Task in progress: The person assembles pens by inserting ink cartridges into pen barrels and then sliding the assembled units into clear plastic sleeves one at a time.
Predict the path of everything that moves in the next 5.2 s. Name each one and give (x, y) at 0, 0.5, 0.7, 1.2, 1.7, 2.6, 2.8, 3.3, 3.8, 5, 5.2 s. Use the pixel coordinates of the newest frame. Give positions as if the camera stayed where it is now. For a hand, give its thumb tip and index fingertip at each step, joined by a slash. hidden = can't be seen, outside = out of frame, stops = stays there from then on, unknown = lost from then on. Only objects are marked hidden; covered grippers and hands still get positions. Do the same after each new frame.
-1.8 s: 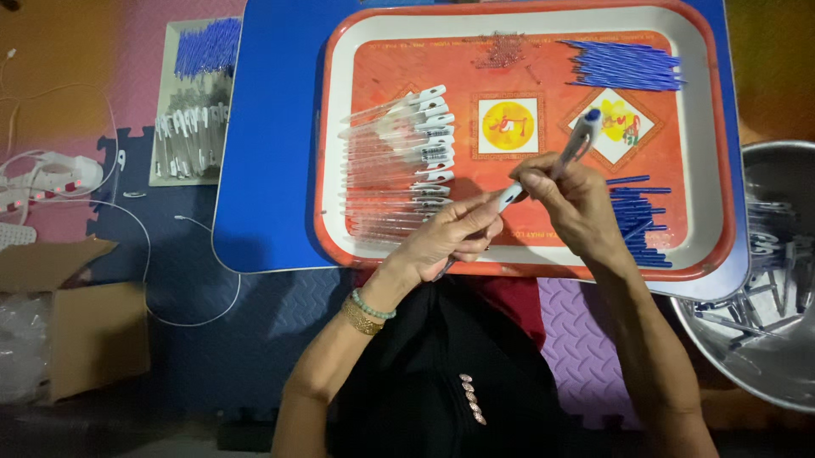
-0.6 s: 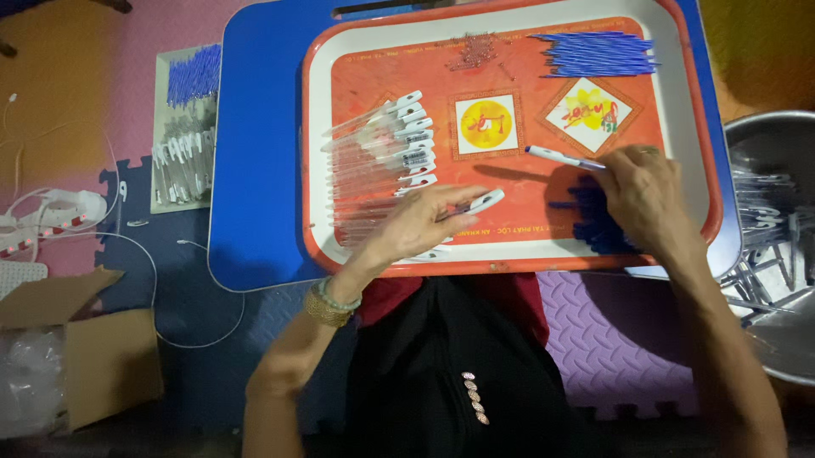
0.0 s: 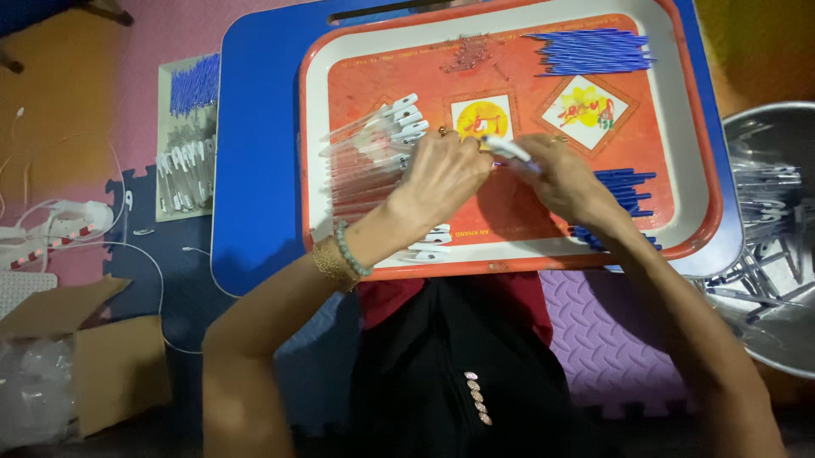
clear pen with white grip and blue button: (522, 158) (575, 143) (600, 135) (623, 120) (645, 78) (676, 111) (674, 108) (715, 108) (763, 109) (671, 141) (671, 140)
clear pen barrel with white clip: (452, 142) (429, 148) (429, 154) (487, 128) (423, 75) hidden hidden hidden hidden hidden hidden
clear pen with white clip: hidden hidden hidden hidden hidden hidden hidden hidden (296, 172) (250, 194) (251, 194)
clear pen with white clip: hidden hidden hidden hidden hidden hidden hidden hidden (304, 143) (261, 166) (265, 168)
thin blue ink refill: hidden (534, 145) (559, 141) (573, 113) (587, 84) (573, 83) stops
orange and white tray: (504, 140) (504, 140) (504, 140) (504, 140) (504, 140) (499, 141) (501, 138) (504, 145) (506, 157) (473, 148) (475, 149)
left hand: (468, 164)/(472, 170) (436, 138)/(430, 161) (453, 159)/(433, 165) (502, 134)/(508, 134) (443, 80)/(442, 68) (301, 101)/(291, 66) (271, 176)/(262, 150) (294, 179)/(297, 150) (314, 184)/(317, 154) (272, 200)/(260, 181) (277, 201)/(260, 183)
right hand: (508, 161)/(502, 154) (590, 146)/(569, 137) (620, 142)/(593, 131) (604, 128)/(617, 138) (636, 82)/(635, 66) (649, 116)/(641, 109) (646, 118)/(636, 115) (659, 120)/(673, 146) (719, 124)/(702, 126) (678, 150)/(679, 154) (675, 150)/(678, 153)

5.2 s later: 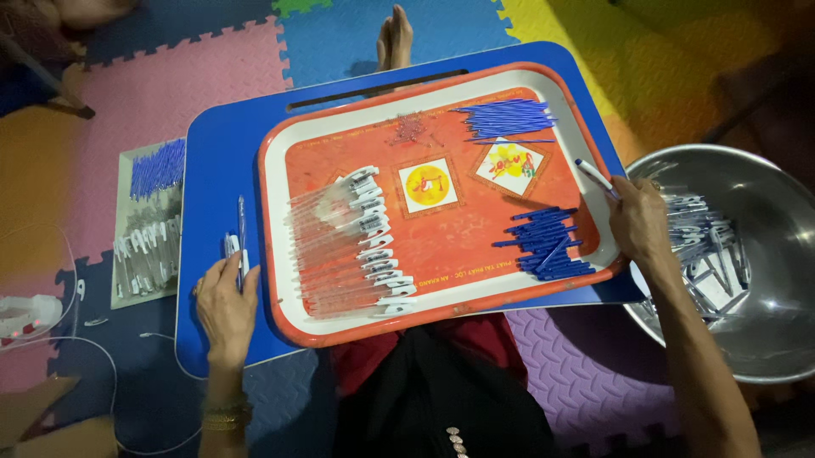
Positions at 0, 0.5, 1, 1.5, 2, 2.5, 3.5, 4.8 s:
clear pen with white grip and blue button: (602, 182) (621, 212) (484, 219) (470, 191) (502, 237) (495, 239) (501, 244) (498, 297)
clear pen with white clip: (229, 265) (173, 284) (347, 248) (404, 268) (401, 267) (406, 269) (408, 269) (418, 271)
dark blue pen plunger: hidden hidden hidden (436, 225) (398, 208) (406, 211) (408, 208) (419, 209)
left hand: (255, 269)/(238, 253) (178, 273)/(120, 271) (337, 253)/(320, 241) (408, 281)/(417, 254) (405, 270)/(414, 247) (412, 274)/(418, 248) (416, 270)/(416, 243) (424, 270)/(427, 246)
right hand: (607, 190)/(610, 192) (591, 197)/(578, 188) (423, 243)/(410, 233) (442, 221)/(437, 210) (427, 249)/(437, 240) (419, 253)/(433, 243) (420, 249)/(435, 250) (427, 258)/(438, 258)

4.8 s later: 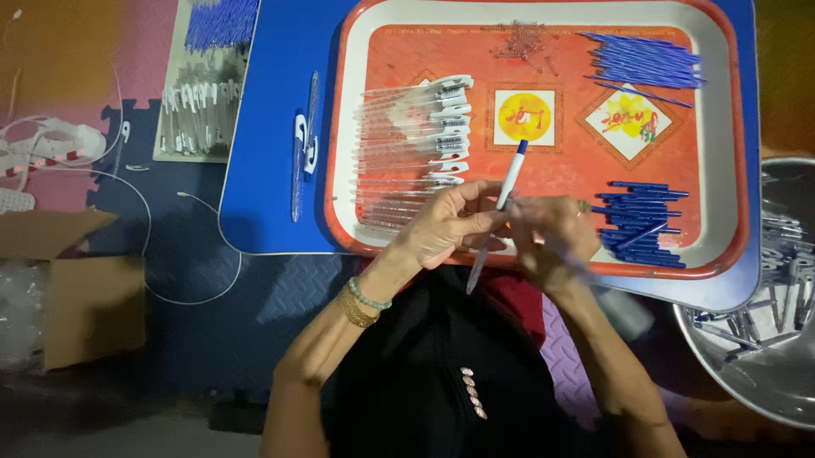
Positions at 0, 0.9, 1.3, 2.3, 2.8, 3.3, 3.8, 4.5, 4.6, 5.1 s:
clear pen with white grip and blue button: (579, 270) (635, 141) (805, 128) (723, 92) (774, 60) (780, 59) (647, 91) (574, 91) (509, 81) (434, 101)
clear pen with white clip: (497, 216) (493, 206) (470, 219) (468, 165) (481, 51) (484, 15) (417, 77) (415, 89) (415, 89) (405, 87)
thin blue ink refill: hidden hidden (568, 175) (595, 144) (654, 98) (656, 101) (633, 119) (642, 121) stops
dark blue pen plunger: (522, 148) (555, 182) (658, 165) hidden hidden hidden hidden hidden hidden hidden
left hand: (506, 217)/(514, 191) (511, 204)/(523, 192) (495, 216)/(510, 200) (496, 162)/(511, 152) (493, 47)/(495, 64) (502, 21)/(501, 26) (423, 70)/(425, 83) (297, 129)/(286, 113) (302, 136)/(285, 121) (303, 154)/(298, 139)
right hand: (511, 206)/(523, 208) (566, 166)/(552, 178) (710, 150)/(697, 151) (658, 131)/(646, 151) (705, 98)/(694, 122) (714, 99)/(699, 122) (661, 115)/(655, 126) (580, 114)/(583, 115) (523, 106)/(512, 87) (453, 118)/(437, 93)

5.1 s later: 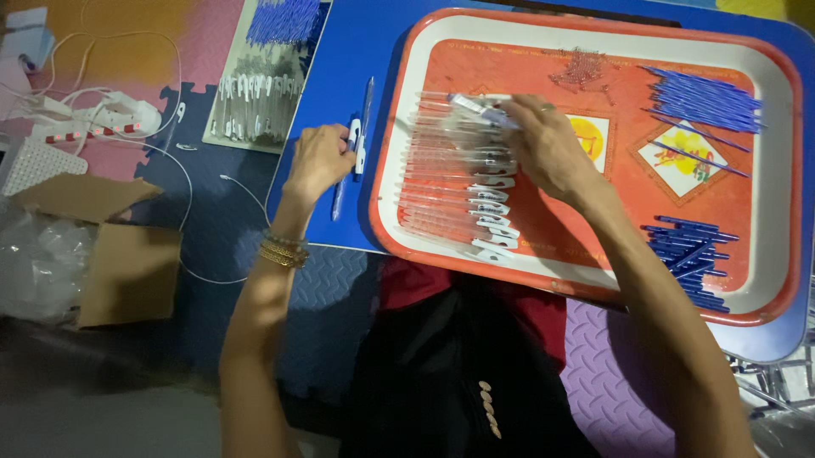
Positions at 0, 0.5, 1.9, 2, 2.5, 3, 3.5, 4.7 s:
clear pen with white grip and blue button: (494, 116) (680, 177) (636, 211) (638, 216) (645, 228) (639, 247) (635, 161) outside
clear pen with white clip: (344, 169) (427, 151) (519, 201) (518, 204) (523, 209) (526, 215) (531, 252) (515, 268)
dark blue pen plunger: hidden (407, 75) (543, 142) (545, 141) (556, 144) (566, 154) (586, 206) (691, 200)
left hand: (353, 153)/(350, 138) (417, 143)/(424, 110) (526, 211)/(534, 177) (528, 214)/(533, 180) (531, 212)/(539, 187) (534, 219)/(544, 190) (541, 260)/(566, 217) (526, 275)/(576, 228)
right hand: (510, 134)/(499, 109) (636, 164)/(589, 180) (549, 191)/(558, 188) (546, 190)/(554, 186) (558, 194)/(562, 194) (577, 206)/(566, 204) (585, 191)/(574, 198) (749, 174)/(724, 212)

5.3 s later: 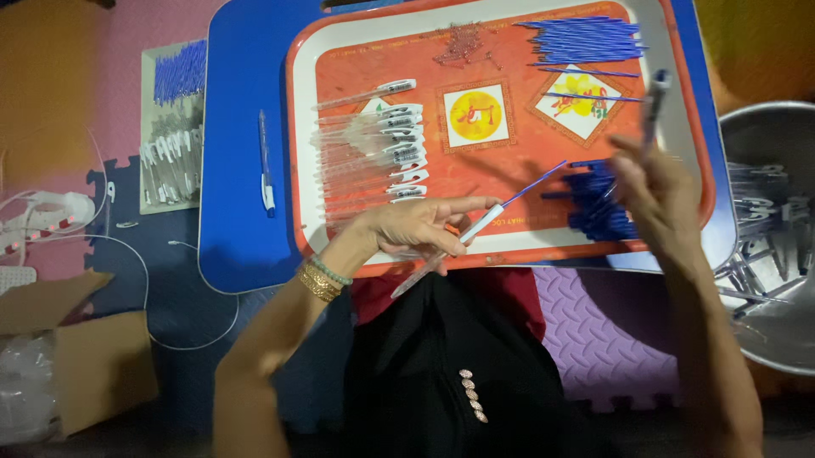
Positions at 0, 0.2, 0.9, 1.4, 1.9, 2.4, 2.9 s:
clear pen with white grip and blue button: (652, 114) (600, 117) (714, 51) (627, 84) (626, 55) (631, 78) (652, 76)
clear pen with white clip: (448, 249) (453, 235) (445, 36) (374, 158) (372, 191) stops
clear pen with white clip: (265, 163) (265, 163) (265, 163) (265, 163) (265, 163) (252, 166) (262, 210)
thin blue ink refill: (532, 184) (532, 182) (612, 102) (598, 113) (576, 85) (585, 92) (585, 92)
left hand: (460, 255)/(497, 202) (464, 242)/(504, 191) (453, 55)/(467, 77) (385, 157)/(392, 157) (275, 165)/(270, 143) (255, 183)/(248, 157) (272, 231)/(274, 223)
right hand: (620, 159)/(606, 143) (565, 164)/(562, 181) (667, 100)/(650, 112) (632, 104)/(649, 126) (608, 90)/(603, 89) (602, 116)/(585, 119) (616, 114)/(597, 113)

